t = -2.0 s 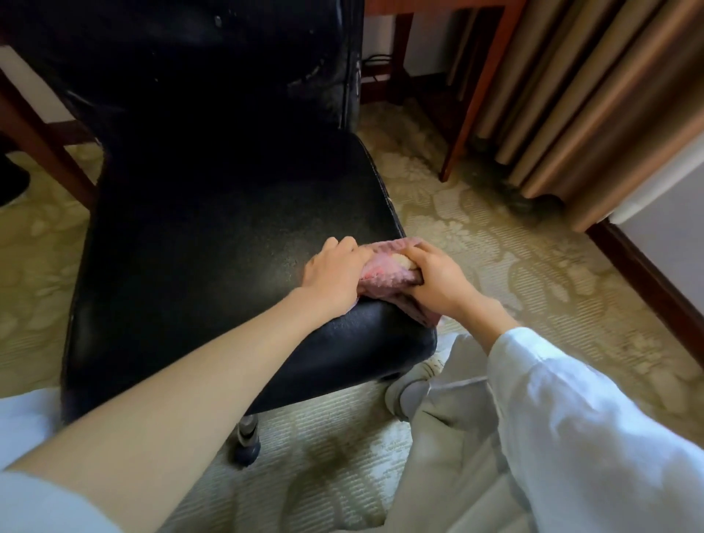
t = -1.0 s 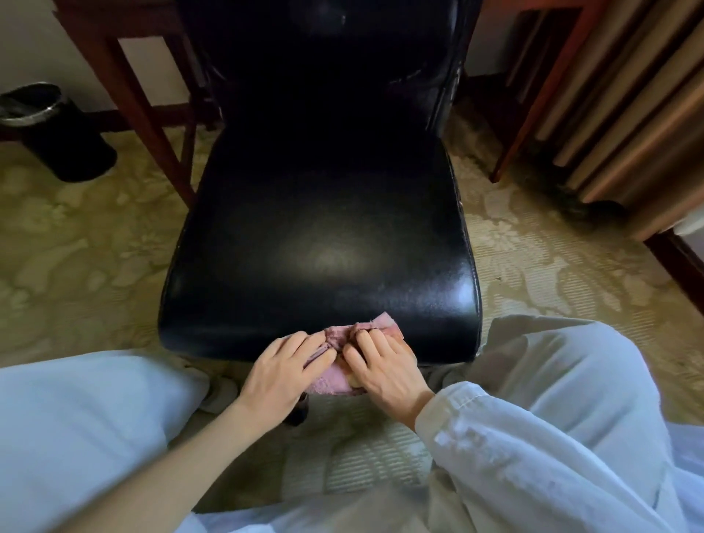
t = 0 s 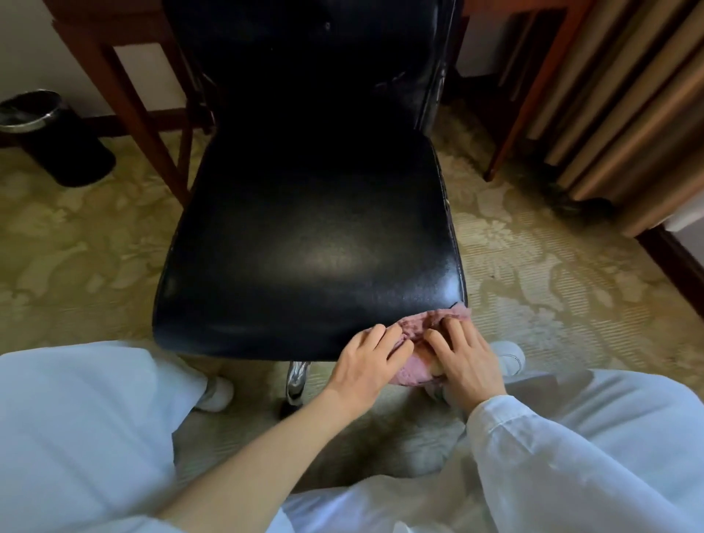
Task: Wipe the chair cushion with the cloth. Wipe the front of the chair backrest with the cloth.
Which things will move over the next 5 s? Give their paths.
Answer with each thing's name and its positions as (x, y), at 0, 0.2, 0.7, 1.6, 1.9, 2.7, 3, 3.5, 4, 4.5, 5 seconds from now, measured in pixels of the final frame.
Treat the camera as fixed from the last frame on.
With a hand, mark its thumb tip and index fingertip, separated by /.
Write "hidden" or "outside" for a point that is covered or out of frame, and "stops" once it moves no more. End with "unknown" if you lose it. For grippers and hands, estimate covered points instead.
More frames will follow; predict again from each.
pink patterned cloth: (424, 346) (377, 344) (223, 327) (330, 333) (351, 329) (285, 205) outside outside outside outside outside
left hand: (374, 374)/(403, 347) (330, 374)/(359, 342) (172, 364)/(201, 322) (296, 377)/(308, 337) (316, 378)/(330, 337) (243, 247)/(263, 195) outside outside outside outside outside
right hand: (444, 370)/(430, 333) (399, 359)/(383, 330) (242, 358)/(229, 321) (344, 367)/(332, 325) (379, 366)/(356, 320) (316, 249)/(292, 187) outside outside outside outside outside

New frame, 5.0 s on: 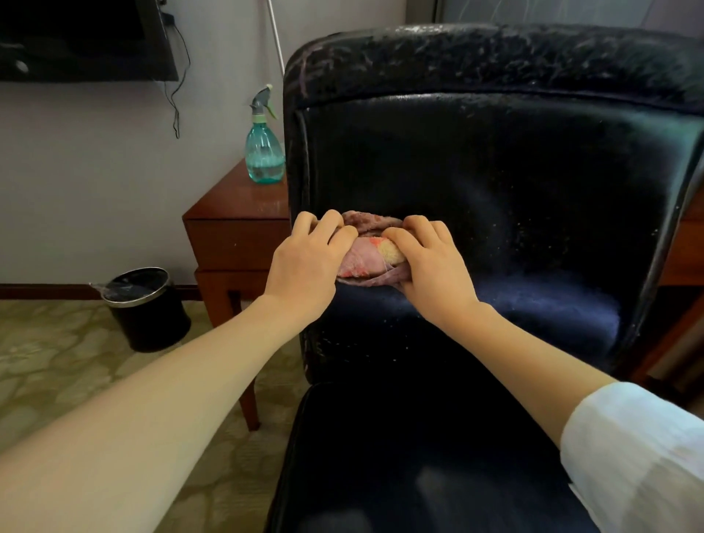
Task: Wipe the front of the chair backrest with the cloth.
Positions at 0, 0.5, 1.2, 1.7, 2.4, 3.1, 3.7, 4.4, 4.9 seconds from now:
pink patterned cloth: (367, 252) (364, 295) (365, 335) (372, 352) (373, 370) (366, 386) (360, 442) (344, 470) (366, 335)
left hand: (315, 269)/(344, 233) (315, 312)/(341, 279) (323, 348)/(342, 320) (337, 359)/(350, 337) (333, 384)/(348, 353) (343, 385)/(356, 365) (335, 441)/(350, 419) (316, 474)/(331, 435) (313, 351)/(331, 313)
right hand: (389, 277)/(388, 237) (384, 316)/(383, 279) (391, 344)/(385, 317) (395, 357)/(391, 334) (396, 378)/(390, 351) (391, 397)/(377, 369) (382, 463)/(368, 424) (369, 481)/(348, 441) (387, 344)/(372, 309)

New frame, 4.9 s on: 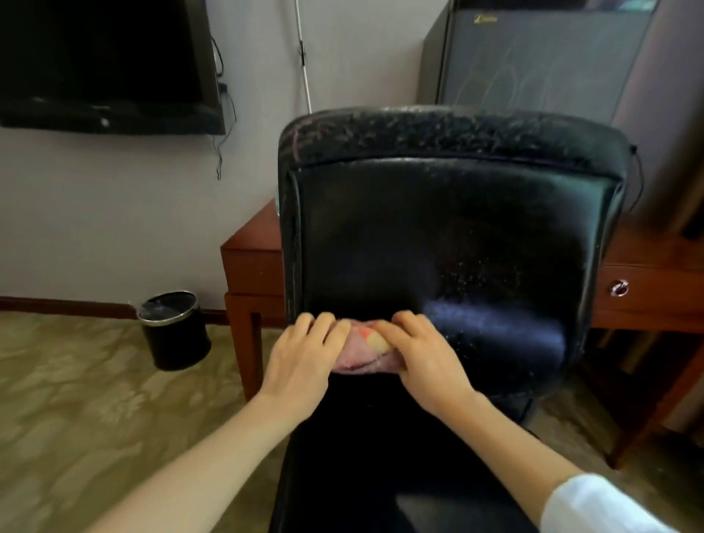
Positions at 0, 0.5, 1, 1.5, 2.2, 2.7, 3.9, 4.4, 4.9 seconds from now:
pink patterned cloth: (364, 347) (406, 157) (406, 165) (420, 207) (404, 316) (386, 360) (376, 417) (434, 342) (513, 168)
left hand: (319, 358)/(337, 327) (361, 177)/(385, 122) (383, 187)/(385, 143) (391, 239)/(402, 193) (378, 337)/(393, 309) (361, 377)/(375, 355) (350, 425)/(369, 394) (396, 356)/(413, 329) (465, 179)/(494, 136)
right hand: (381, 355)/(371, 326) (437, 188)/(425, 135) (428, 180)/(420, 142) (444, 230)/(435, 190) (428, 334)/(423, 306) (410, 373)/(404, 352) (397, 425)/(381, 398) (466, 356)/(453, 328) (545, 171)/(532, 136)

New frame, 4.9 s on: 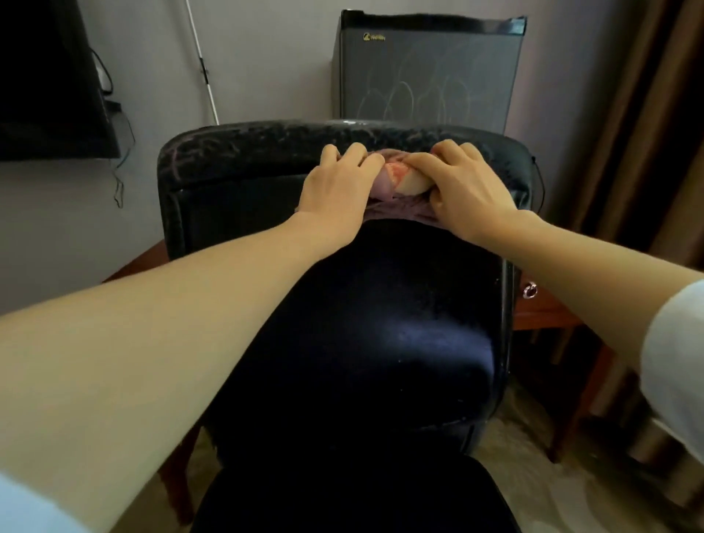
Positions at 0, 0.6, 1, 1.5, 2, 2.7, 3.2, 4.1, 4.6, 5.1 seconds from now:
pink patterned cloth: (396, 185) (397, 295) (392, 355) (388, 414) (389, 441) (399, 463) (421, 211) (387, 423) (376, 465) (486, 243)
left hand: (351, 198)/(373, 152) (365, 310)/(378, 280) (359, 380)/(371, 350) (360, 425)/(369, 405) (355, 462)/(368, 433) (359, 484)/(376, 460) (372, 226)/(394, 194) (358, 434)/(368, 416) (351, 508)/(355, 462) (434, 241)/(445, 222)
right hand: (424, 186)/(411, 151) (428, 314)/(413, 285) (424, 370)/(409, 344) (415, 422)/(405, 398) (412, 452)/(404, 424) (427, 474)/(416, 446) (454, 223)/(441, 189) (414, 445)/(400, 414) (406, 505)/(396, 466) (516, 253)/(506, 215)

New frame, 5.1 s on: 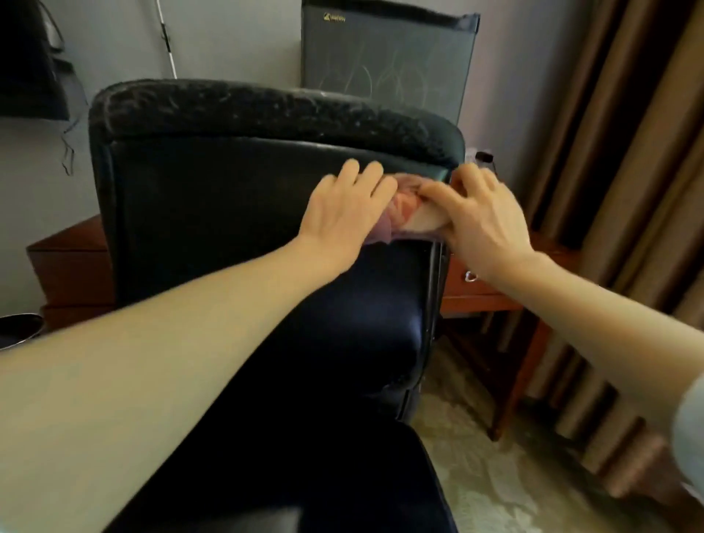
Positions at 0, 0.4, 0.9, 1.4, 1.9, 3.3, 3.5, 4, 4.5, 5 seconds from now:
pink patterned cloth: (408, 208) (403, 217) (398, 314) (384, 382) (366, 420) (377, 335) (371, 355) (357, 402) (355, 426) (282, 447)
left hand: (360, 203)/(374, 188) (360, 232)/(379, 198) (355, 345)/(367, 309) (342, 394)/(357, 371) (322, 442)/(342, 414) (345, 361)/(348, 334) (341, 382)/(342, 356) (339, 423)/(335, 398) (333, 436)/(333, 414) (239, 461)/(262, 420)
right hand: (433, 217)/(428, 184) (430, 235)/(416, 204) (421, 328)/(412, 301) (407, 398)/(400, 372) (386, 428)/(374, 409) (406, 347)/(391, 319) (394, 364)/(386, 339) (383, 411)/(375, 387) (373, 433)/(360, 406) (312, 448)/(293, 415)

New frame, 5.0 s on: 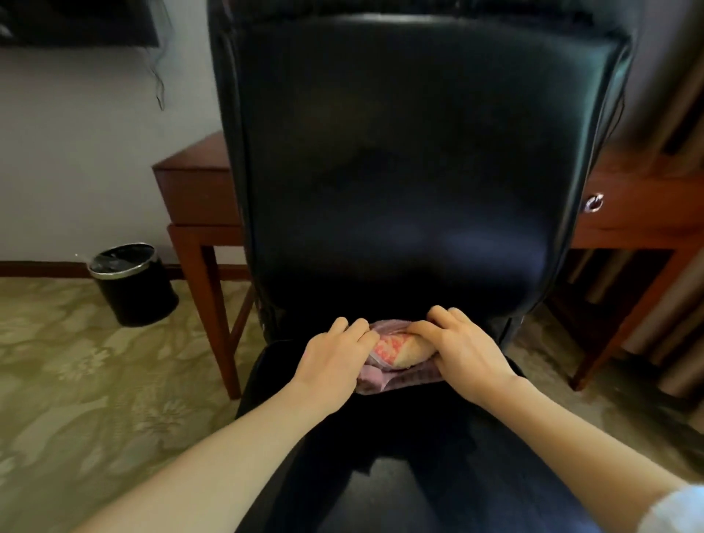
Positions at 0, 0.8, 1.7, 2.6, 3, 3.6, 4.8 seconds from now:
pink patterned cloth: (398, 354) outside outside outside (246, 1) outside (507, 175)
left hand: (360, 360)/(378, 328) outside outside outside (202, 25)/outside outside (456, 226)/(461, 186)
right hand: (427, 358)/(407, 327) outside outside outside (277, 0)/outside outside (548, 205)/(525, 166)

